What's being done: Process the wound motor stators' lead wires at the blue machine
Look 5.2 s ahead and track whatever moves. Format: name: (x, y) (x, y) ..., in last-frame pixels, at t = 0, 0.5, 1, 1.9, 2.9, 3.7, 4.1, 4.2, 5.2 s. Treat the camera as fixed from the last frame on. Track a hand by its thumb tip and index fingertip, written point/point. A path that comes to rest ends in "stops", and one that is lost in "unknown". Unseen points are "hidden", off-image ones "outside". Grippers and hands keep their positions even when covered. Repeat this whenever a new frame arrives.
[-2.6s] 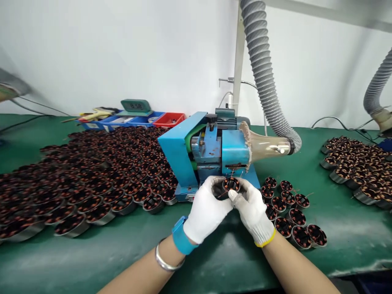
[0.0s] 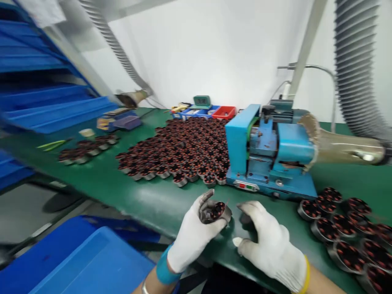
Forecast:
copper-wound motor stator: (216, 213) (287, 191) (285, 184) (289, 174) (275, 191) (270, 189) (276, 197) (270, 194) (290, 176)
left hand: (224, 213)/(211, 189) (289, 214)/(285, 180) (291, 200)/(282, 175) (289, 189)/(278, 167) (277, 200)/(275, 179) (271, 192)/(266, 177) (276, 199)/(272, 186) (277, 198)/(269, 184) (295, 185)/(288, 169)
right hand: (242, 239)/(238, 209) (280, 200)/(286, 177) (279, 194)/(288, 174) (289, 184)/(287, 170) (280, 207)/(282, 181) (290, 188)/(290, 193) (300, 183)/(296, 187) (309, 180)/(302, 184) (298, 183)/(294, 167)

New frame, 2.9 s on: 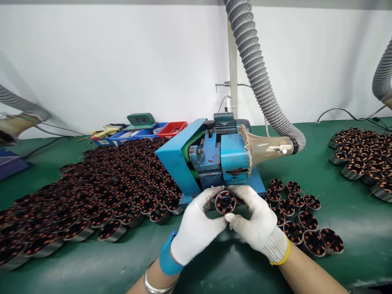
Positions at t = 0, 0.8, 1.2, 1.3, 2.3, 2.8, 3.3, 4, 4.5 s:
copper-wound motor stator: (225, 203) (221, 202) (227, 208) (223, 207) (237, 182) (237, 181) (238, 198) (229, 194) (231, 183)
left hand: (229, 211)/(224, 189) (224, 204)/(216, 191) (230, 209)/(223, 198) (231, 208)/(221, 196) (244, 189)/(235, 176) (245, 188)/(235, 176) (244, 203)/(234, 188) (238, 198)/(228, 182) (240, 184)/(230, 178)
right hand: (231, 217)/(229, 191) (236, 194)/(239, 198) (244, 187)/(243, 191) (250, 182)/(248, 186) (243, 187)/(239, 173) (243, 186)/(239, 173) (241, 199)/(240, 185) (232, 197)/(233, 184) (238, 180)/(233, 175)

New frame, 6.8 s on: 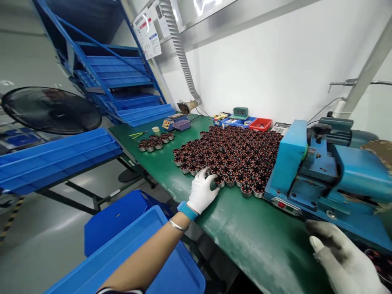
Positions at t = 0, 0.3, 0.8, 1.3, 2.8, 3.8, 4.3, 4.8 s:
copper-wound motor stator: (218, 180) (219, 187) (301, 223) (308, 215) (329, 216) (320, 228) (313, 221) (307, 219)
left hand: (218, 188)/(218, 178) (227, 193)/(224, 193) (313, 231)/(318, 229) (333, 227)/(321, 200) (349, 230)/(346, 209) (347, 252)/(343, 217) (328, 233)/(333, 207) (334, 231)/(326, 209)
right hand: (308, 236)/(307, 226) (297, 246)/(292, 234) (331, 241)/(325, 219) (325, 232)/(327, 211) (354, 226)/(347, 209) (374, 238)/(354, 228) (338, 249)/(347, 214) (365, 232)/(355, 226)

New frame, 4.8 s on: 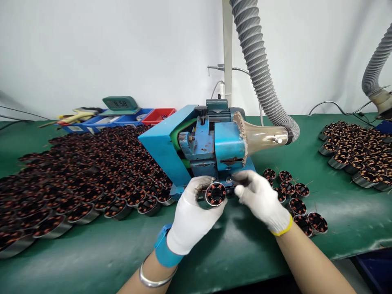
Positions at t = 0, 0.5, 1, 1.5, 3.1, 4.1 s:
copper-wound motor stator: (215, 194) (225, 200) (228, 182) (232, 171) (231, 182) (224, 177)
left hand: (223, 196)/(213, 183) (227, 200)/(218, 191) unknown
right hand: (235, 185)/(234, 182) (233, 180)/(232, 183) (224, 192)/(227, 174) (231, 176)/(230, 167) (230, 191)/(233, 170) (226, 179)/(226, 165)

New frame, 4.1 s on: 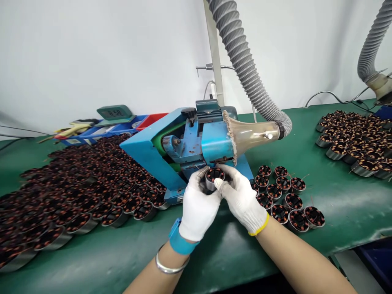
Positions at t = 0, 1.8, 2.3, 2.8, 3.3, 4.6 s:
copper-wound motor stator: (214, 178) outside outside hidden hidden hidden
copper-wound motor stator: hidden hidden hidden outside (209, 201) (217, 171)
left hand: (224, 182)/(211, 169) outside (17, 268)/outside (38, 265)/(14, 270) (214, 203)/(203, 189) (225, 179)/(214, 166)

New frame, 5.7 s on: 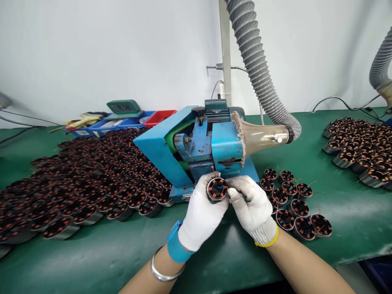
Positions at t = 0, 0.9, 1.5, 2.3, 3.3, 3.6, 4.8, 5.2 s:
copper-wound motor stator: (217, 189) (223, 188) (228, 175) (227, 186) (222, 174) (223, 175) outside outside
left hand: (228, 191)/(218, 176) (234, 194)/(223, 176) (236, 179)/(228, 170) (236, 190)/(228, 176) (232, 177)/(221, 167) (233, 178)/(223, 167) outside outside
right hand: (231, 192)/(224, 187) (225, 190)/(229, 175) (230, 174)/(230, 166) (230, 185)/(232, 174) (233, 167)/(225, 169) (233, 168)/(224, 167) unknown

